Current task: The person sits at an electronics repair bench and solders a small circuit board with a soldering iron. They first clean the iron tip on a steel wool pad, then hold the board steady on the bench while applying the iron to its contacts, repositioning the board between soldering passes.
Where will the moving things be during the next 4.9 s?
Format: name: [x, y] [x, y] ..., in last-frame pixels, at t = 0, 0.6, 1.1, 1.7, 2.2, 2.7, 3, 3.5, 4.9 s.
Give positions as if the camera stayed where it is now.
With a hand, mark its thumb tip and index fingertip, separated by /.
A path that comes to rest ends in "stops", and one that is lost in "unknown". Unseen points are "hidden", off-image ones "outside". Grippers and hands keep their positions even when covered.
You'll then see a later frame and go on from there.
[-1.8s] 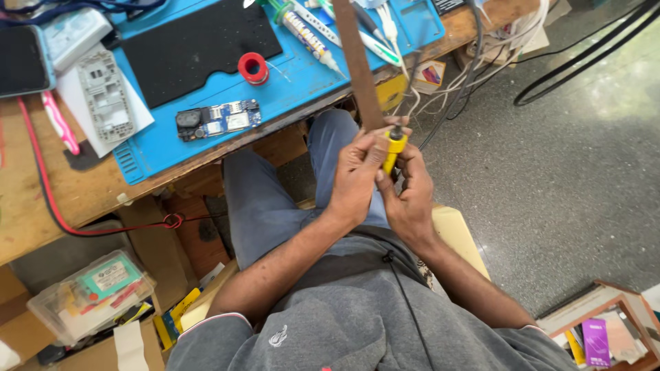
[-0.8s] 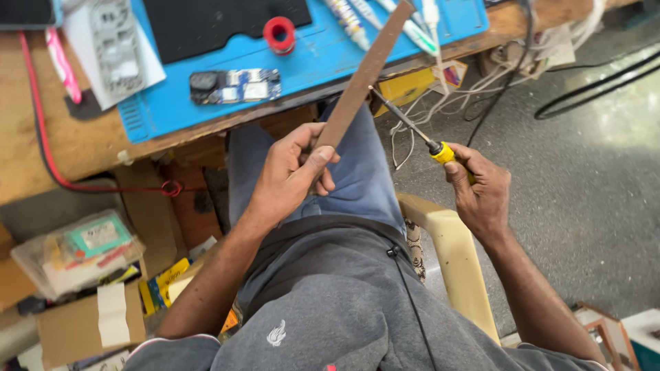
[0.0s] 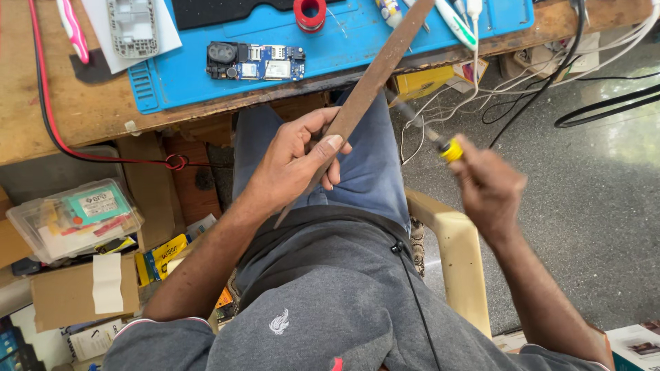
yellow soldering iron: [451, 150] [444, 164] [435, 173] [449, 161] [446, 162] [401, 123] [388, 110] [402, 92] [394, 112]
rusty flat metal file: [356, 106] [353, 116] [348, 120] [358, 110] [359, 109] [307, 45] [290, 35] [289, 29] [293, 36]
left hand: [339, 137]/[352, 112] [329, 140]/[347, 119] [326, 138]/[345, 121] [337, 131]/[351, 117] [337, 133]/[353, 116] [276, 82]/[296, 59] [265, 65]/[287, 52] [263, 68]/[284, 43] [270, 66]/[292, 44]
right hand: [449, 166]/[454, 147] [451, 165]/[457, 151] [444, 167]/[450, 159] [440, 177]/[446, 160] [454, 170]/[445, 157] [409, 134]/[415, 101] [390, 120]/[393, 97] [406, 108]/[401, 82] [411, 106]/[407, 97]

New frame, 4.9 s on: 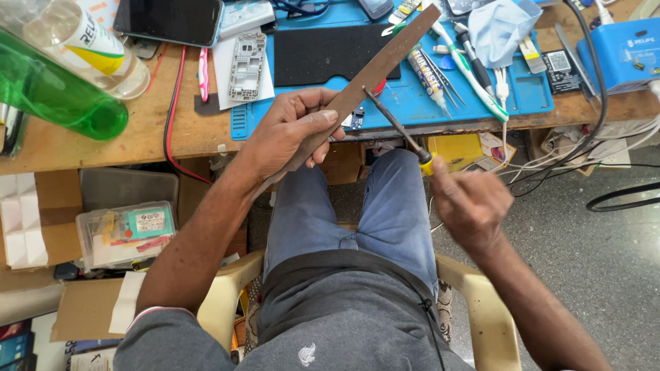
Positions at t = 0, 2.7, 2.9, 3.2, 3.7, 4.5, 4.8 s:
yellow soldering iron: [429, 165] hidden [630, 147] outside outside [486, 133] [489, 180]
rusty flat metal file: [353, 95] [168, 102] stops
steel wool pad: hidden hidden hidden hidden hidden [516, 174] [491, 129]
left hand: [333, 112]/[352, 100] [222, 201]/[215, 210] [231, 199]/[223, 205] [236, 206]/[229, 208] [228, 225]/[224, 223] [475, 184]/[489, 157] [458, 148]/[472, 127]
right hand: [444, 162]/[442, 152] [572, 178]/[576, 177] [599, 173]/[619, 174] [632, 179]/[646, 178] [656, 209]/outside [471, 200]/[518, 199] [450, 194]/[462, 167]

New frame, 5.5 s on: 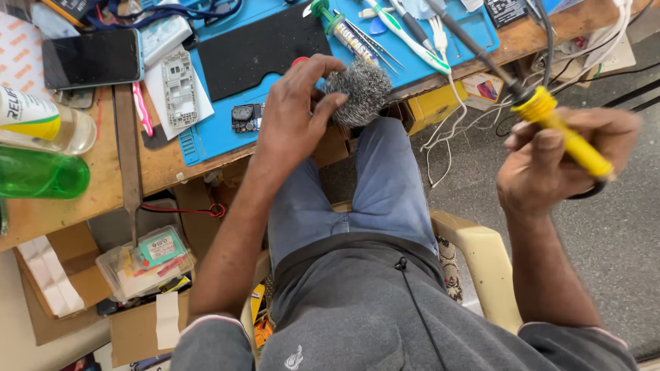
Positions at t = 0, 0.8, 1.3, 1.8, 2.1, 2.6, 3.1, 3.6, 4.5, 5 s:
yellow soldering iron: [536, 105] [441, 148] [440, 166] [445, 131] [468, 135] [467, 131] [447, 169] [414, 151] [453, 130] [461, 129]
left hand: [344, 97]/[336, 61] [352, 119]/[348, 69] [340, 103]/[335, 83] [341, 106]/[337, 87] [343, 105]/[337, 87] [343, 107]/[338, 87] [343, 103]/[337, 85] [344, 105]/[338, 87] stops
right hand: [551, 137]/[571, 114] [443, 165]/[462, 149] [442, 167]/[446, 156] [458, 137]/[464, 132] [484, 132]/[475, 140] [483, 126]/[476, 132] [445, 174]/[441, 170] [441, 186]/[415, 179] [471, 137]/[481, 129] [462, 143]/[466, 131]

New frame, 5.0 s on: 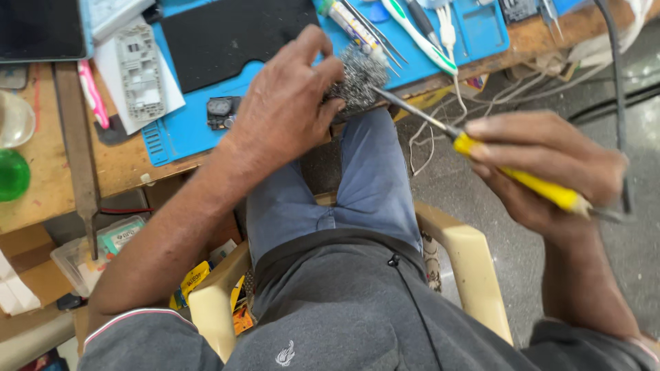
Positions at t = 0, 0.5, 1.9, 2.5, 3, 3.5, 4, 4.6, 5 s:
yellow soldering iron: [466, 142] [467, 131] [493, 140] [525, 124] [502, 114] [486, 116] [522, 114] [573, 112] [533, 78]
steel wool pad: [358, 80] [352, 85] [353, 75] [376, 43] [380, 68] [383, 68] [46, 132] [26, 128] [26, 128]
small blue circuit board: [224, 112] [224, 112] [224, 112] [224, 112] [224, 112] [224, 112] [224, 112] [224, 112] [254, 112]
flux paste syringe: [353, 26] [353, 26] [353, 26] outside outside stops
left hand: [339, 105]/[335, 80] [339, 109]/[330, 80] [330, 92]/[327, 66] [357, 59]/[359, 20] [363, 91]/[364, 52] [366, 81]/[367, 44] [50, 149]/[12, 127] [61, 161]/outside [269, 133]/[257, 86]
right hand: [465, 156]/[472, 145] [473, 141]/[491, 120] [496, 139]/[503, 135] [557, 132]/[551, 122] [524, 117]/[510, 113] [519, 124]/[517, 121] unknown

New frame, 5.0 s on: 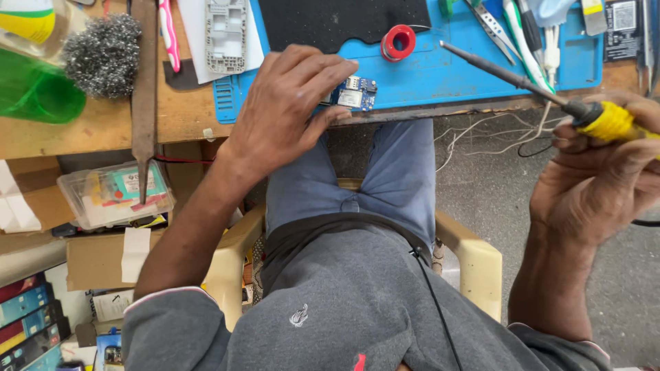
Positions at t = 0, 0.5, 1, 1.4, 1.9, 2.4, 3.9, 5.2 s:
yellow soldering iron: [608, 122] [567, 155] outside outside outside [599, 91] [577, 78] [495, 120]
small blue circuit board: [342, 93] [359, 90] [359, 90] [359, 90] [359, 90] [359, 90] [359, 90] [338, 93]
left hand: [342, 116]/[349, 67] [429, 211]/[439, 188] [464, 220]/[486, 203] [504, 215]/[526, 194] [447, 197]/[460, 176] [529, 113]/[547, 89] [379, 118]/[385, 78] [336, 118]/[345, 88]
right hand: [636, 141]/[619, 123] [586, 186]/[617, 165] outside outside outside [599, 121]/[625, 96] [605, 95]/[610, 66] [505, 116]/[514, 103]

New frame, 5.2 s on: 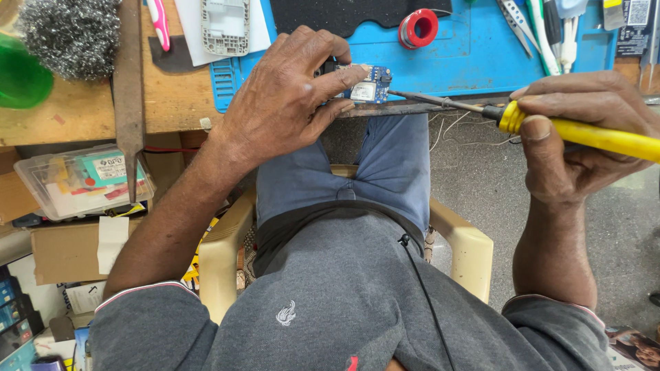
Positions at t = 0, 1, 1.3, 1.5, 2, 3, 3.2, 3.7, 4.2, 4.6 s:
yellow soldering iron: [514, 117] [571, 101] [591, 74] [586, 66] [585, 63] [564, 102] [556, 105] [550, 104] [564, 103] [548, 102]
red solder wire spool: [419, 28] [419, 28] [419, 28] [419, 28] [419, 28] [398, 54] stops
left hand: [345, 107]/[358, 75] [341, 103]/[359, 71] [341, 101]/[359, 68] [339, 99]/[356, 68] [340, 100]/[358, 69] [394, 71]/[402, 35] [392, 69]/[401, 33] [392, 69]/[400, 36] stops
right hand: [526, 114]/[534, 101] [594, 98]/[597, 83] [620, 70]/[622, 65] [617, 58]/[614, 58] [615, 52]/[608, 56] [594, 104]/[589, 100] [581, 99]/[580, 94] [572, 99]/[574, 93] [585, 103]/[583, 96] [568, 98]/[570, 94]

